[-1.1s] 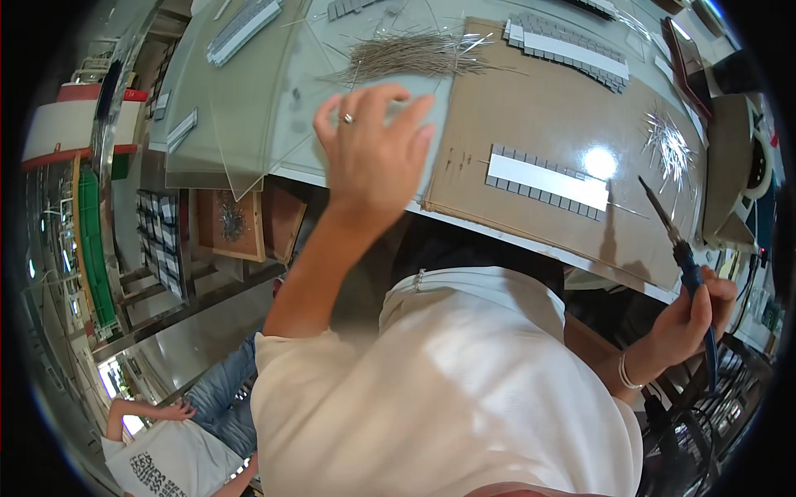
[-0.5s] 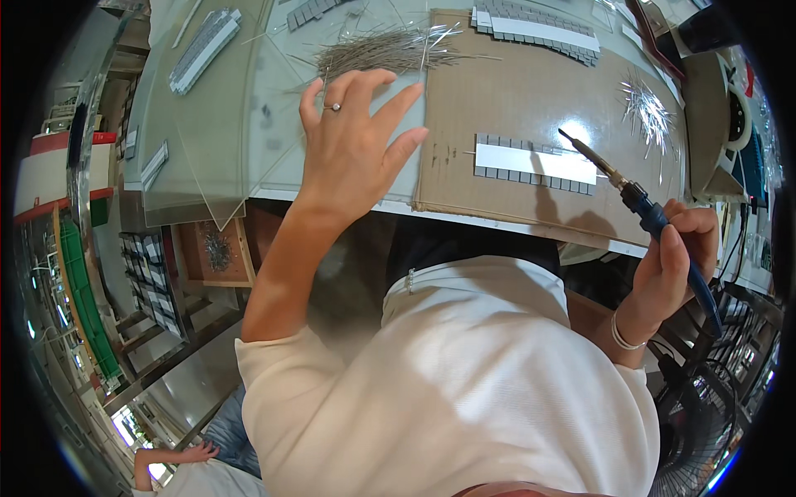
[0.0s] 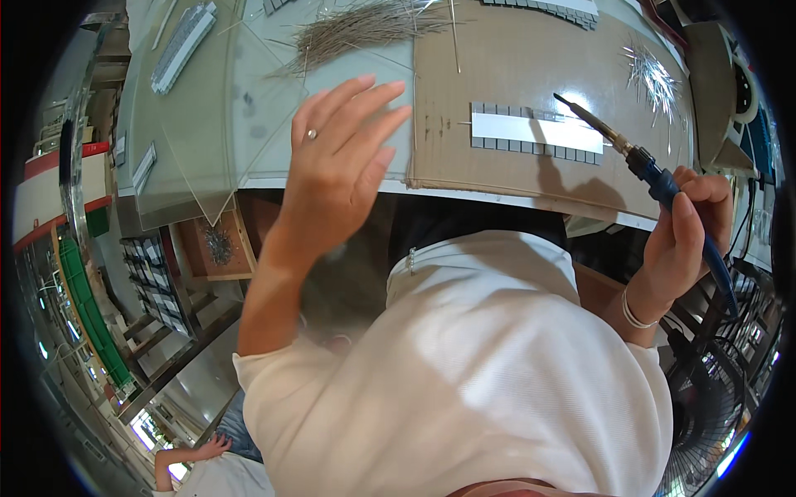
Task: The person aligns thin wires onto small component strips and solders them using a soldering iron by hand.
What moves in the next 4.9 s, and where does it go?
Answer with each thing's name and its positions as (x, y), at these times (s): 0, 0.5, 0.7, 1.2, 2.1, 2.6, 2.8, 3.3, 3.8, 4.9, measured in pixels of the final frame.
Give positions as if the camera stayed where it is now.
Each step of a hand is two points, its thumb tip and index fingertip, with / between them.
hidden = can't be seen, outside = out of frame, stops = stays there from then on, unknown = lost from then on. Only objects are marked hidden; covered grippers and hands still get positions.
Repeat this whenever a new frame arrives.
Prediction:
blue soldering iron: (654, 178) (637, 176) (623, 182) (576, 180) (734, 178) (731, 199) (713, 200) (705, 155) (696, 170) (695, 158)
gray component strip with white tape: (536, 132) (536, 132) (536, 132) (536, 132) (536, 132) (536, 132) (526, 155) (535, 155) (535, 178) (537, 2)
thin metal wire: hidden (383, 121) (405, 119) (408, 120) (413, 120) (412, 120) (412, 119) (410, 119) hidden hidden
left hand: (388, 154)/(402, 116) (440, 195)/(421, 129) (452, 191)/(433, 121) (458, 196)/(442, 121) (459, 182)/(441, 121) (509, 194)/(525, 144) (509, 208)/(519, 162) (482, 196)/(448, 133) (505, 213)/(513, 176) (523, 10)/outside
right hand: (685, 198)/(686, 196) (666, 194)/(673, 186) (646, 201)/(661, 191) (591, 208)/(616, 192) (750, 223)/(743, 202) (739, 220)/(732, 185) (687, 187)/(704, 181) (679, 152)/(689, 145) (674, 156)/(686, 147) (668, 178)/(678, 167)

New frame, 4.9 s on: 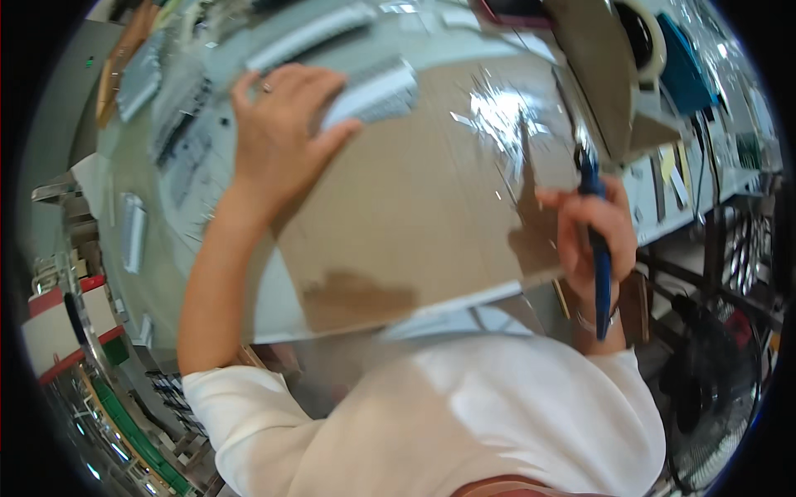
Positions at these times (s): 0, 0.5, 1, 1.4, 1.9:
blue soldering iron: (588, 174) (560, 229) (512, 225) (592, 263) (570, 205)
gray component strip with white tape: (354, 99) (342, 104) (330, 108) stops
gray component strip with white tape: hidden (360, 114) (406, 255) (355, 271) (355, 271)
short shiny flat wire: hidden (512, 205) (475, 239) hidden hidden
left hand: (345, 118)/(336, 86) (333, 145)/(330, 105) (379, 278)/(384, 252) (483, 278)/(465, 227) (516, 239)/(481, 201)
right hand: (561, 214)/(562, 206) (537, 265)/(541, 246) (510, 266)/(503, 262) (547, 234)/(549, 214) (548, 183)/(546, 155)

